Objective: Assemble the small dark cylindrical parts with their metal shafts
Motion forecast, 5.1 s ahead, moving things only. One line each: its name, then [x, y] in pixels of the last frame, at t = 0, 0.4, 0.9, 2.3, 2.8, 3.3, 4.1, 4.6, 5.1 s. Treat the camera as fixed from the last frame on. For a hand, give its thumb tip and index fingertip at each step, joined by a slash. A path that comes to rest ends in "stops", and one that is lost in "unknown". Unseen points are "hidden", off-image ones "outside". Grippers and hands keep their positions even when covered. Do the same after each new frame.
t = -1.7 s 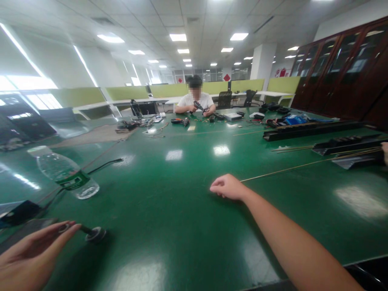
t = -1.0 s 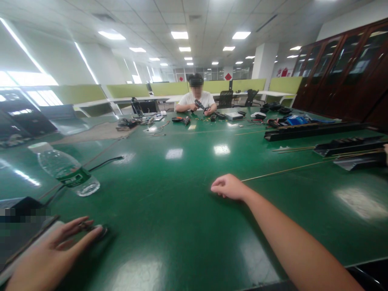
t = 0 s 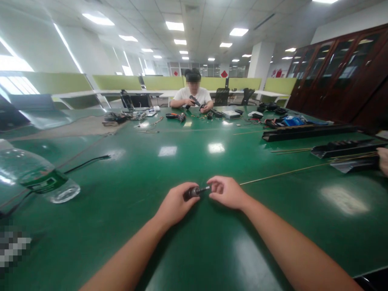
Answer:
small dark cylindrical part with metal shaft: [195, 192] [198, 194] [200, 196] [199, 193] [197, 191] [194, 188] [180, 179] hidden hidden
left hand: [199, 198]/[200, 189] [201, 199]/[203, 191] [203, 201]/[205, 193] [202, 198]/[202, 189] [199, 196]/[199, 187] [197, 193]/[197, 184] [188, 183]/[183, 177] unknown
right hand: [211, 196]/[207, 186] [209, 201]/[204, 191] [207, 199]/[204, 197] [209, 196]/[207, 194] [208, 194]/[208, 191] [211, 189]/[211, 187] [216, 175]/[216, 181] [215, 175]/[215, 180] [212, 187]/[215, 188]

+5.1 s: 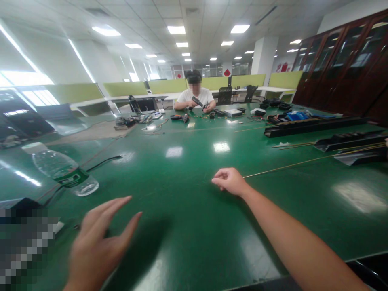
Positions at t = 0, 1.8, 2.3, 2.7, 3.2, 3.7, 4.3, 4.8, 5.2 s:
small dark cylindrical part with metal shaft: hidden hidden hidden hidden [194, 181] [198, 188] [199, 190] stops
right hand: [213, 181]/[216, 181] [213, 190]/[210, 183] [213, 190]/[210, 184] [213, 190]/[210, 184] [212, 189]/[210, 181] [209, 193]/[204, 183] [207, 193]/[204, 191] stops

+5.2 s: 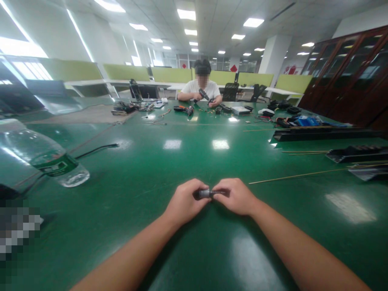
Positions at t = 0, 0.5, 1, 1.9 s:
small dark cylindrical part with metal shaft: [205, 194] [204, 192] [202, 190] [191, 174]
left hand: [208, 198]/[208, 192] [207, 196]/[206, 190] [205, 194]/[205, 188] [198, 177]/[194, 169]
right hand: [215, 196]/[212, 195] [216, 195]/[213, 193] [217, 193]/[215, 191] [230, 171]/[231, 182]

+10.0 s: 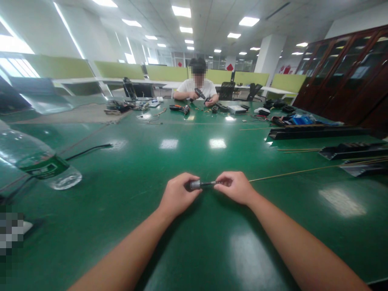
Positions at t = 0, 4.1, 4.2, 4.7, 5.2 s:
small dark cylindrical part with metal shaft: [196, 185] hidden [136, 204] [200, 190] [200, 189]
right hand: [216, 187]/[215, 184] [217, 195]/[215, 191] [218, 196]/[215, 191] [217, 194]/[211, 180] [212, 200]/[207, 187]

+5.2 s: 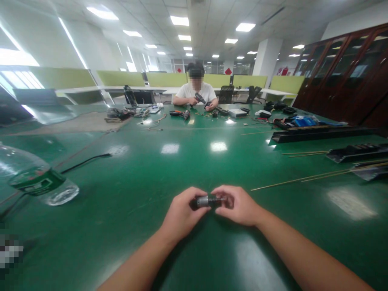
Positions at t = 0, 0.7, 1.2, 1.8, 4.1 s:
small dark cylindrical part with metal shaft: [204, 201] [205, 205] [205, 203] [204, 203] outside
left hand: [207, 207]/[207, 199] [211, 209]/[209, 202] [209, 208]/[208, 200] [208, 206]/[208, 198] [173, 237]/[177, 220]
right hand: [217, 213]/[211, 198] [215, 208]/[211, 205] [215, 207]/[213, 205] [216, 206]/[214, 203] [221, 197]/[220, 195]

